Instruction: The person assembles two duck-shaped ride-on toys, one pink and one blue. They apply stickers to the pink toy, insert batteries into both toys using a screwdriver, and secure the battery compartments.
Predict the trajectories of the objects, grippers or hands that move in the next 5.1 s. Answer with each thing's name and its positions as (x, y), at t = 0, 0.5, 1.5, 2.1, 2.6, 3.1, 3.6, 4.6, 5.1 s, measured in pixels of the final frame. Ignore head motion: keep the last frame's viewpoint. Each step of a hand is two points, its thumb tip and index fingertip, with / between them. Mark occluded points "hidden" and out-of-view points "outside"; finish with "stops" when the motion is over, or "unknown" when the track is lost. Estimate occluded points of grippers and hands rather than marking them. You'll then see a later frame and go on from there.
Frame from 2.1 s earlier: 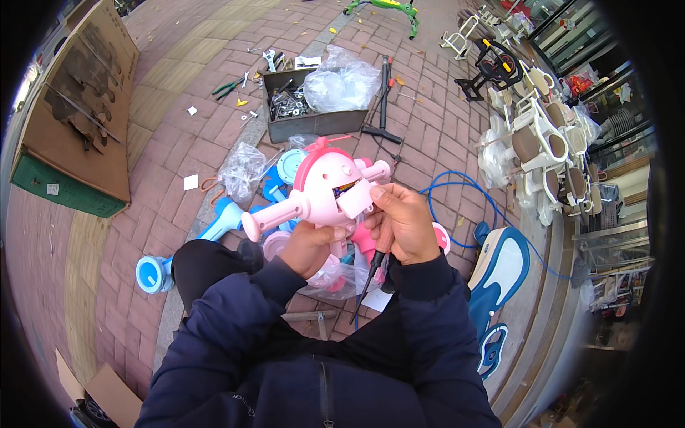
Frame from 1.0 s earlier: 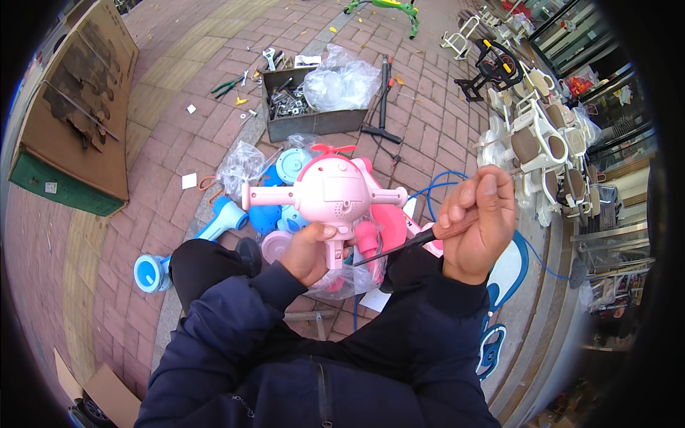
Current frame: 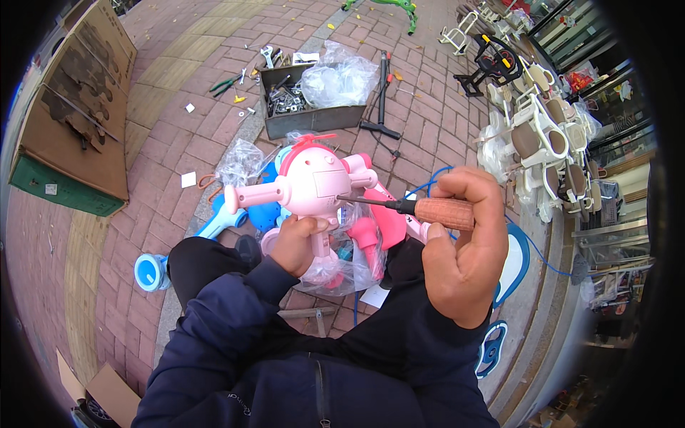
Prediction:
pink duck head with handlebars: (317, 181) (302, 173) (283, 164) (282, 164) (275, 159) (273, 158) (271, 158) (266, 151) (274, 153)
pink battery cover: (331, 183) (318, 174) (300, 168) (300, 168) (295, 161) (295, 161) (293, 160) (287, 154) (293, 154)
screwdriver with orange handle: (407, 207) (402, 188) (398, 178) (399, 177) (392, 172) (391, 174) (388, 173) stops
left hand: (322, 222)/(330, 203) (311, 212)/(317, 195) (297, 207)/(301, 188) (298, 204)/(302, 193) (292, 202)/(294, 190) (290, 200)/(293, 191) (290, 199)/(292, 188) (284, 193)/(286, 182) (283, 190)/(285, 178)
right hand: (434, 208)/(450, 176) (422, 180)/(442, 156) (425, 170)/(437, 150) (422, 165)/(430, 152) (420, 164)/(422, 148) (421, 161)/(421, 152) (419, 161)/(419, 154) (420, 162)/(414, 154) (416, 169)/(415, 172)

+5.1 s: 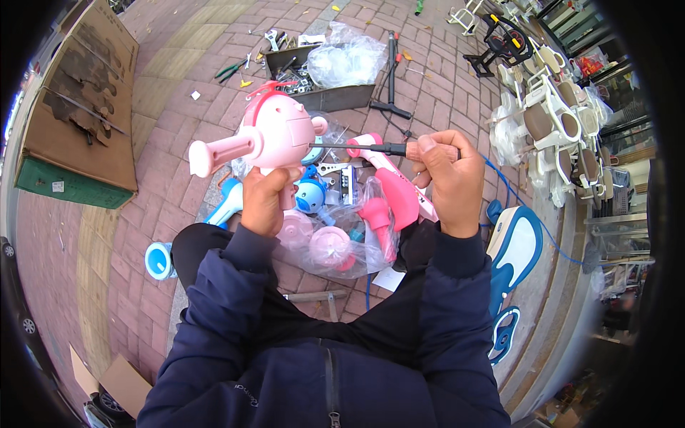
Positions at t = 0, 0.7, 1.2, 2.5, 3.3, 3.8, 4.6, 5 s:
pink duck head with handlebars: (279, 132) (300, 143) (300, 146) (338, 217) stops
screwdriver with orange handle: (394, 149) (378, 239) (389, 244) (411, 231) (365, 222) (361, 230) hidden hidden
blue duck head with handlebars: (309, 195) hidden hidden (303, 201) (298, 111) (250, 103) (314, 121) (307, 122)
plastic-wrapped blue battery pack: hidden (345, 197) (374, 185) (393, 194) (346, 175) (332, 171) (351, 174) (346, 170)
left hand: (290, 170)/(293, 158) (295, 175)/(326, 162) (317, 167)/(324, 169) (276, 202)/(275, 201) (344, 171)/(341, 160) (316, 150)/(325, 143) (349, 181)/(350, 182) (344, 186)/(345, 182)
right hand: (428, 144)/(427, 148) (349, 191)/(351, 183) (377, 185)/(381, 187) (397, 200)/(404, 198) (349, 177)/(352, 180) (354, 171)/(354, 169) (349, 191)/(362, 185) (347, 193)/(352, 180)

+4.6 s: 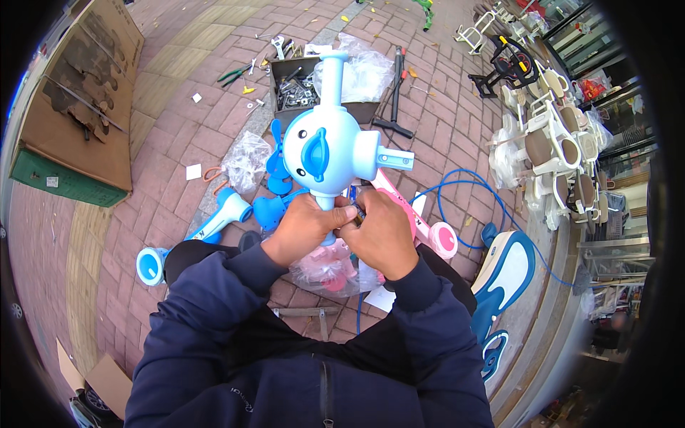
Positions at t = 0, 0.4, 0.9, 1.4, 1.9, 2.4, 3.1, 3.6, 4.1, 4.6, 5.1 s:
screwdriver with orange handle: hidden hidden hidden hidden hidden (408, 247) (473, 248) (414, 228) (390, 177) (381, 160) (381, 158)
blue duck head with handlebars: (322, 149) (315, 149) (308, 140) (312, 139) (302, 152) (348, 169) (350, 179) (345, 177) (297, 133) (287, 124) (287, 129)
blue battery cover: hidden hidden hidden (336, 138) (314, 153) (365, 174) (370, 189) (369, 181) (326, 135) (316, 126) (315, 130)
blue AA battery: hidden (360, 213) (376, 192) (398, 180) hidden hidden hidden hidden hidden hidden hidden
left hand: (351, 208)/(351, 208) (346, 212)/(346, 208) (341, 204)/(342, 195) (320, 205)/(339, 191) (333, 206)/(347, 197) (351, 244)/(349, 241) (344, 240)/(349, 224) (341, 233)/(345, 219) (302, 182)/(308, 165) (298, 171)/(298, 155) (304, 178)/(302, 156)
right hand: (349, 217)/(364, 211) (349, 221)/(354, 207) (375, 197)/(379, 184) (395, 190)/(400, 161) (336, 219)/(335, 202) (404, 183)/(391, 162) (567, 256)/(583, 229) (481, 251)/(501, 218) (406, 202)/(425, 175) (411, 195)/(423, 159) (420, 192)/(437, 166)

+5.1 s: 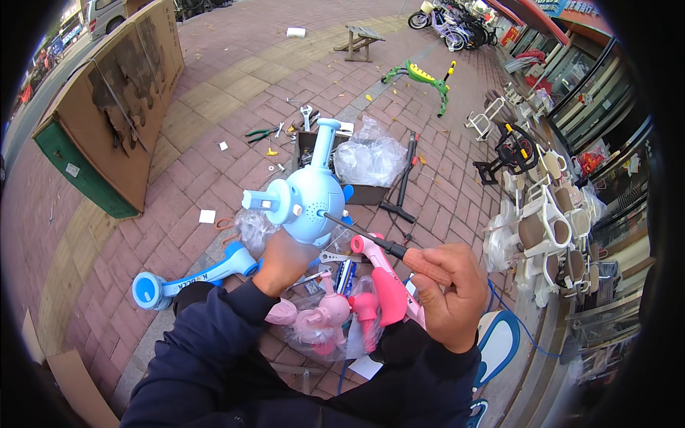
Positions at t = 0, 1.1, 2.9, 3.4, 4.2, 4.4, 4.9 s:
screwdriver with orange handle: (393, 248) (571, 331) (433, 285) (394, 248) stops
blue duck head with handlebars: (310, 204) (312, 211) (351, 246) (309, 203) stops
blue battery cover: (335, 210) (329, 218) (367, 255) (331, 209) stops
left hand: (318, 250)/(320, 231) (320, 260)/(324, 243) (340, 295)/(346, 283) (314, 250)/(318, 233) (307, 244)/(309, 231) stops
right hand: (418, 276)/(434, 257) (580, 328)/(623, 294) (501, 306)/(509, 276) (413, 265)/(425, 250) (413, 260)/(419, 249) (411, 266)/(423, 249) (415, 264)/(425, 248)

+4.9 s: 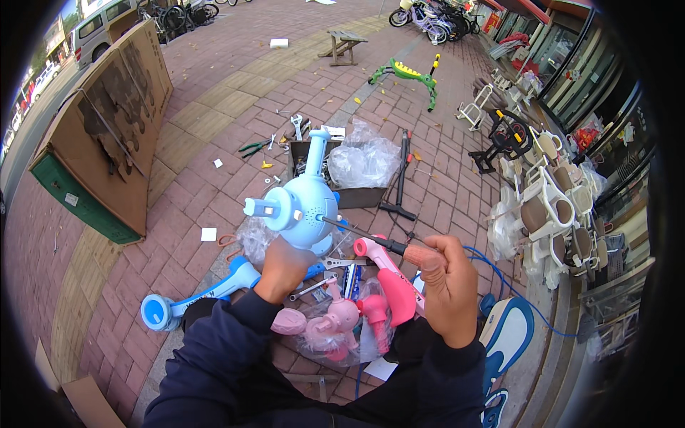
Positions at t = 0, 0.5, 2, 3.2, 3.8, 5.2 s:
blue duck head with handlebars: (305, 211) (308, 214) (327, 232) (352, 260) (356, 266) (332, 235)
blue battery cover: (330, 213) (334, 216) (346, 236) (371, 266) (368, 270) (352, 285)
left hand: (310, 256)/(310, 242) (315, 258)/(313, 244) (337, 280)/(345, 262) (339, 307)/(345, 295) (344, 311)/(347, 304) (341, 280)/(345, 274)
right hand: (415, 261)/(424, 244) (419, 263)/(428, 242) (424, 268)/(445, 243) (365, 284)/(358, 256) (371, 288)/(369, 268) (361, 272)/(367, 267)

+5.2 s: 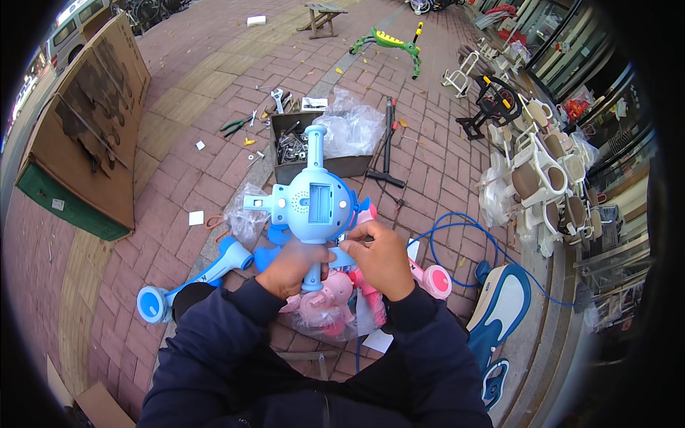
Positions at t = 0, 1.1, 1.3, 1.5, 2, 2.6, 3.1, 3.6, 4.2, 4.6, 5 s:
blue duck head with handlebars: (317, 205) (276, 190) (281, 193) (296, 206) (321, 229) (324, 233) (303, 213) (296, 211) (305, 215) (309, 222) (315, 225)
blue battery cover: (340, 257) (328, 220) (331, 224) (341, 239) (357, 274) (349, 289) (350, 255) (345, 249) (344, 254) hidden hidden
blue AA battery: hidden (334, 262) (348, 260) (324, 268) (351, 226) (324, 232) (309, 207) (301, 205) (314, 209) (321, 209) (326, 215)
blue AA battery: hidden hidden hidden hidden hidden hidden hidden (341, 283) (332, 269) (308, 226) (313, 227)
left hand: (329, 252)/(333, 245) (312, 225)/(314, 217) (314, 229)/(317, 221) (324, 242)/(329, 238) (343, 275)/(345, 264) (347, 279)/(352, 264) (334, 255)/(338, 246) (329, 249)/(332, 240) (335, 256)/(340, 243) (342, 261)/(345, 247) (346, 266)/(348, 253)
right hand: (349, 242)/(355, 237) (343, 265)/(336, 261) (354, 263)/(347, 260) (334, 276)/(327, 259) (351, 236)/(351, 213) (328, 252)/(335, 220) (346, 283)/(350, 278) (345, 291)/(345, 288) (334, 283)/(334, 259) (315, 234)/(319, 221) (320, 243)/(323, 238)

